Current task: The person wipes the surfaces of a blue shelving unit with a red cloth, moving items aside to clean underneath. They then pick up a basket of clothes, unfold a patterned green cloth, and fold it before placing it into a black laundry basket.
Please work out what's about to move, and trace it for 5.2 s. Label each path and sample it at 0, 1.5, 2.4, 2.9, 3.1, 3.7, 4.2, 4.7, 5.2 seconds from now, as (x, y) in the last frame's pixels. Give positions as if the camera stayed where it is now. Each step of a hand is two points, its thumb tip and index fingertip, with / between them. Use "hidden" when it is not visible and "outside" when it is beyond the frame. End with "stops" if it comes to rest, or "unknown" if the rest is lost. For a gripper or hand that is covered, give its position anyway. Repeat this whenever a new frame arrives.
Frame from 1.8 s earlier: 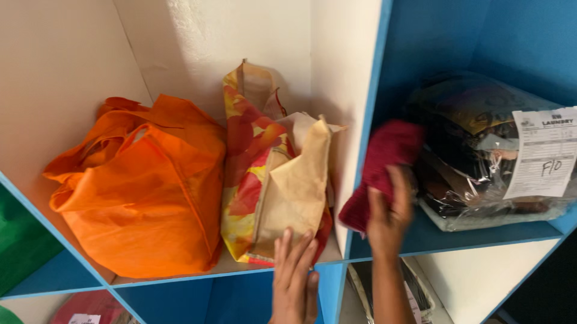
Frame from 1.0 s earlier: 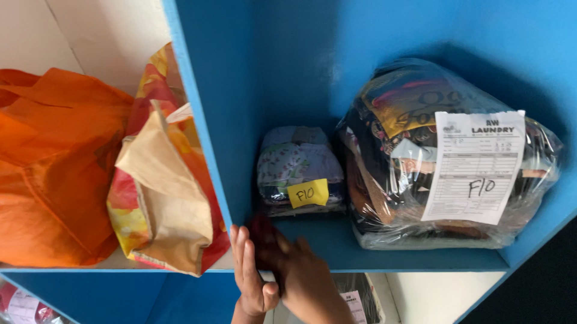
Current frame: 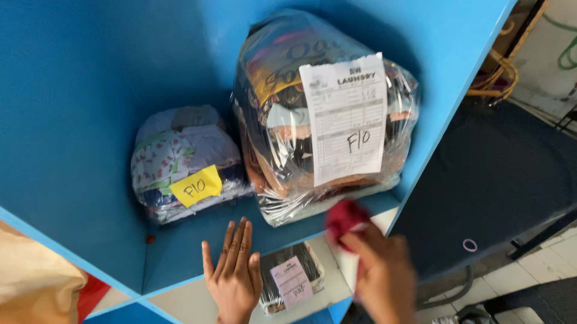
red cloth: (348, 225) (280, 243) (167, 257) outside (73, 75) (109, 87) (60, 92) (160, 271) (208, 246)
left hand: (251, 250)/(245, 223) (210, 275)/(213, 255) (131, 266)/(119, 242) (114, 195)/(49, 151) (118, 185)/(37, 146) (139, 201)/(52, 153) (143, 202)/(53, 147) (142, 218)/(79, 153) (201, 244)/(163, 197)
right hand: (359, 258)/(346, 235) (295, 276)/(270, 261) (188, 259)/(164, 253) (20, 100)/(15, 53) (61, 100)/(56, 78) (96, 96)/(104, 81) (43, 124)/(34, 90) (178, 271)/(154, 259) (190, 292)/(179, 277)

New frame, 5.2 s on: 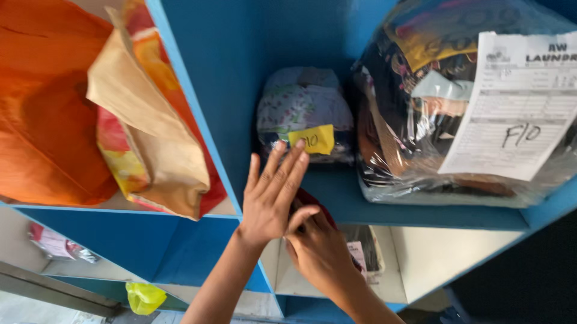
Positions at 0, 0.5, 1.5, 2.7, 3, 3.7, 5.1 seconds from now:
red cloth: (313, 207) (477, 236) (372, 298) (376, 299) (340, 265) hidden hidden
dark wrapped laundry pack with pink slip: (361, 252) (361, 252) (361, 252) (357, 252) (343, 247) stops
left hand: (320, 204)/(300, 150) (341, 226)/(327, 185) (323, 272)/(305, 251) (347, 263)/(322, 238) (299, 239)/(302, 225) (287, 227)/(287, 221) (281, 229)/(278, 228)
right hand: (288, 241)/(284, 224) (479, 263)/(467, 237) (376, 284)/(380, 274) (372, 283)/(391, 264) (339, 249)/(345, 247) (291, 218)/(296, 217) (268, 238)/(270, 234)

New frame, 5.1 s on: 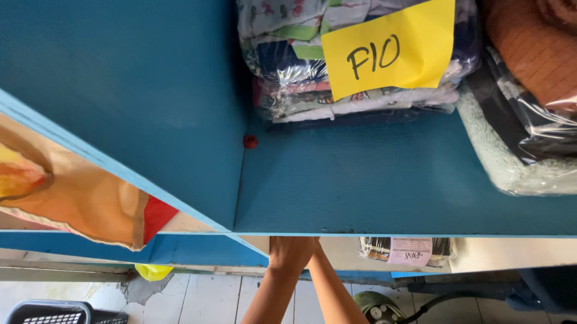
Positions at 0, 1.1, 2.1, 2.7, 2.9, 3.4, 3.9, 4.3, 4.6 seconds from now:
red cloth: hidden hidden hidden (535, 241) outside (538, 265) (456, 263) (324, 248) (303, 231)
dark wrapped laundry pack with pink slip: (408, 250) (408, 250) (408, 250) (431, 243) (432, 237) (410, 235) stops
left hand: (310, 222)/(304, 220) (314, 244)/(306, 240) (334, 236)/(317, 210) (463, 262)/(447, 219) (480, 254)/(468, 215) (452, 244)/(440, 206) (352, 237)/(342, 209) (315, 267)/(313, 240) (313, 267)/(321, 241)
right hand: (287, 221)/(289, 214) (328, 217)/(333, 212) (413, 253)/(401, 239) (513, 260)/(513, 256) outside (544, 291)/(549, 290) (458, 288)/(452, 272) (326, 273)/(320, 257) (304, 250)/(304, 234)

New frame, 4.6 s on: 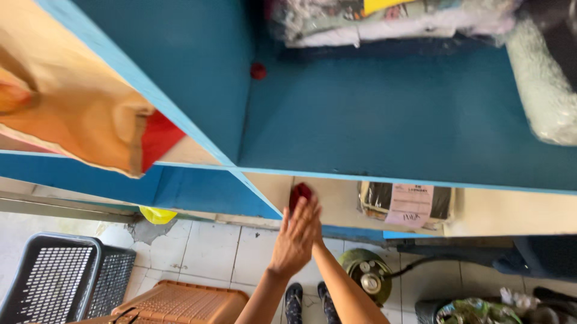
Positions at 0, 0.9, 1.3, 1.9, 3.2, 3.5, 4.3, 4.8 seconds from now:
red cloth: (301, 195) (292, 227) (281, 262) (23, 264) (442, 273) outside outside outside
left hand: (308, 229)/(318, 205) (336, 245)/(303, 195) outside/(213, 290) outside unknown
right hand: (300, 214)/(302, 199) (290, 222)/(293, 212) (259, 316)/(262, 299) (101, 306)/outside outside/(399, 322) outside outside unknown

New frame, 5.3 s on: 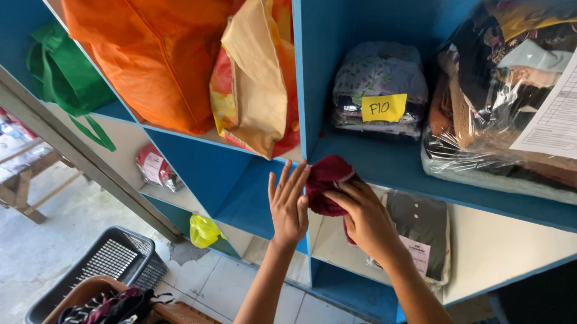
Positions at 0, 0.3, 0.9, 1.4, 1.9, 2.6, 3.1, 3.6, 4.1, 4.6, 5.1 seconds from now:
red cloth: (329, 184) (329, 162) (338, 52) outside outside outside (333, 96) (248, 186) (156, 197) (127, 158) (88, 95)
left hand: (304, 192)/(307, 166) (307, 188)/(301, 156) (344, 89)/(314, 33) (370, 66)/(351, 12) (369, 76)/(337, 23) (368, 72)/(334, 17) (319, 138)/(288, 100) (207, 208)/(184, 183) (132, 232)/(108, 219) (120, 187)/(96, 181) (69, 130)/(62, 117)
right hand: (350, 208)/(331, 185) (342, 197)/(321, 168) (300, 97)/(326, 62) (338, 14)/outside outside (342, 12)/outside (322, 118)/(335, 99) (241, 203)/(252, 187) (164, 214)/(156, 199) (144, 172)/(130, 161) (105, 117)/(84, 105)

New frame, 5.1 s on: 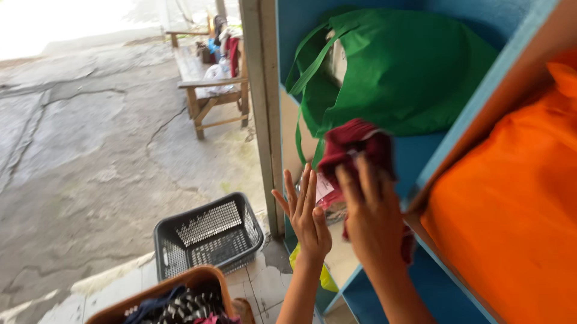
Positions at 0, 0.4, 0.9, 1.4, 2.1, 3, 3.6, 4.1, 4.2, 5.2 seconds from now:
red cloth: (359, 160) (391, 148) (399, 153) (415, 156) (441, 138) (411, 131) outside outside outside outside
green tote bag: (388, 76) (388, 76) (388, 76) (376, 74) (381, 74) (405, 65) (370, 5) stops
left hand: (315, 206)/(312, 173) (361, 123)/(371, 103) (382, 120)/(396, 101) (348, 30)/(344, 9) (373, 68)/(382, 34) (404, 85)/(430, 47) (496, 23)/outside (510, 40)/outside (507, 40)/outside (422, 28)/outside
right hand: (355, 199)/(346, 171) (367, 159)/(380, 142) (375, 158)/(388, 148) (392, 166)/(406, 154) (410, 145)/(433, 143) (400, 146)/(434, 116) (541, 53)/outside outside outside (444, 26)/outside

